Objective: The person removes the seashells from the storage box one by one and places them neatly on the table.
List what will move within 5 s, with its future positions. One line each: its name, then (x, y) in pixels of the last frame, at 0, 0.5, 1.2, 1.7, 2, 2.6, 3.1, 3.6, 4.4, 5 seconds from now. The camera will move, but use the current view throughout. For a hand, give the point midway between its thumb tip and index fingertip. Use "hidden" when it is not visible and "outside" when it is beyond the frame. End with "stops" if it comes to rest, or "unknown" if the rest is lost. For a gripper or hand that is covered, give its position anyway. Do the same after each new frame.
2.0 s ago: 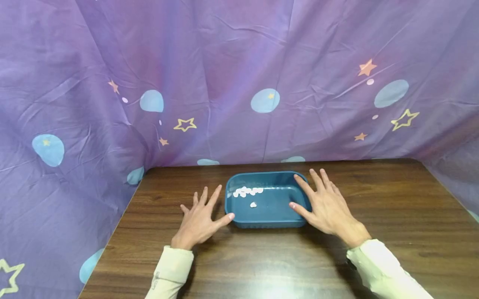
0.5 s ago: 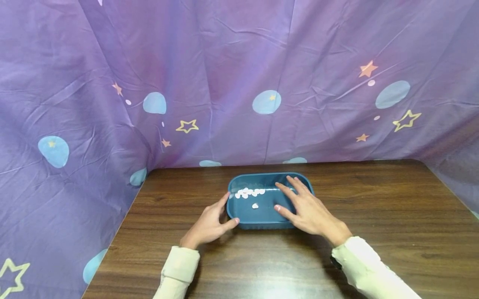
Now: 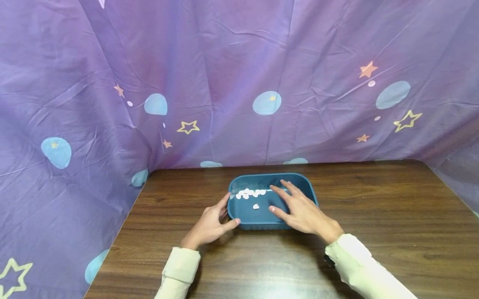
right hand: (276, 196) (271, 197) (264, 199) (262, 203) (261, 204) (261, 205) stops

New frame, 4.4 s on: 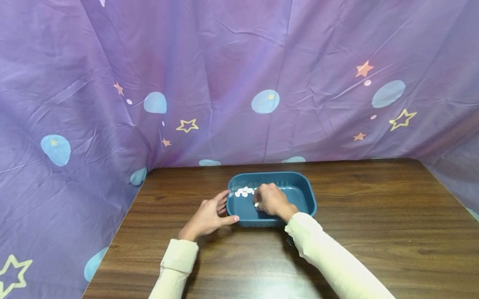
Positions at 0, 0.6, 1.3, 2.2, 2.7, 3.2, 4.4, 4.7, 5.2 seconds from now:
small white seashell: (257, 204) (256, 204) (255, 205) (254, 212) (252, 215) (252, 221) (249, 232) (248, 238) (249, 247)
right hand: (264, 205) (262, 205) (261, 206) (259, 212) (258, 217) (257, 221) (254, 233) (253, 237) (255, 247)

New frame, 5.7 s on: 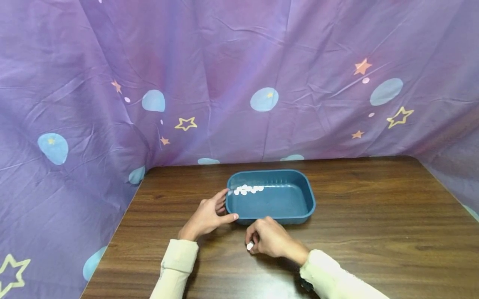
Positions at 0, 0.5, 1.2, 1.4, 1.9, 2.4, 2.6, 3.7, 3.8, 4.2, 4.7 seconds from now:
right hand: (256, 246) (257, 244) (255, 243) (255, 243) (254, 239) (249, 240) (246, 233) (261, 200) (264, 199) (268, 198) (269, 194)

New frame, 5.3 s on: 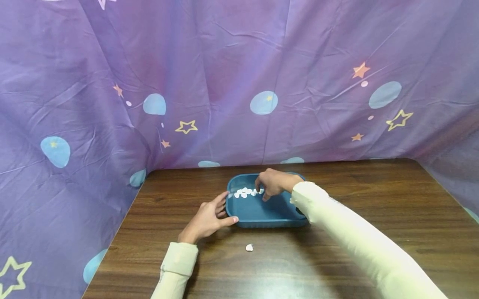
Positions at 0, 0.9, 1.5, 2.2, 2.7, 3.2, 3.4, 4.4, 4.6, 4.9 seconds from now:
small white seashell: (261, 191) (260, 192) (263, 195) hidden hidden (266, 196) (266, 197) (265, 200) (266, 202) (265, 205)

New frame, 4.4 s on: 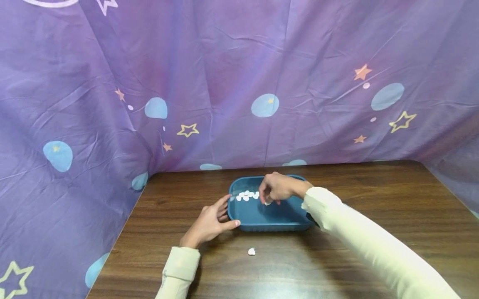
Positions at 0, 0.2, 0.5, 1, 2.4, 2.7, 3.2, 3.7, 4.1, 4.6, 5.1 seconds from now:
small white seashell: (267, 203) (268, 205) (267, 208) (265, 217) (264, 248) (265, 253) stops
right hand: (272, 202) (272, 202) (272, 204) (270, 214) (270, 243) (269, 248) (270, 247) (270, 247) (270, 247) (267, 244) (262, 227)

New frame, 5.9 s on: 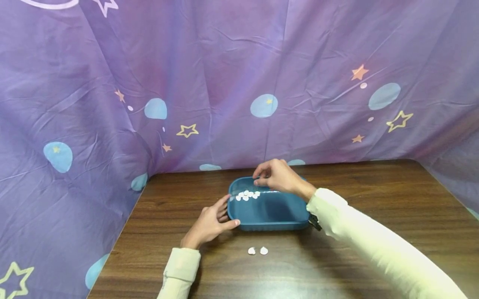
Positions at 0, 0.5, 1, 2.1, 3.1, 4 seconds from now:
right hand: (260, 181) (259, 182) (257, 186) (260, 196) (265, 198) (266, 198)

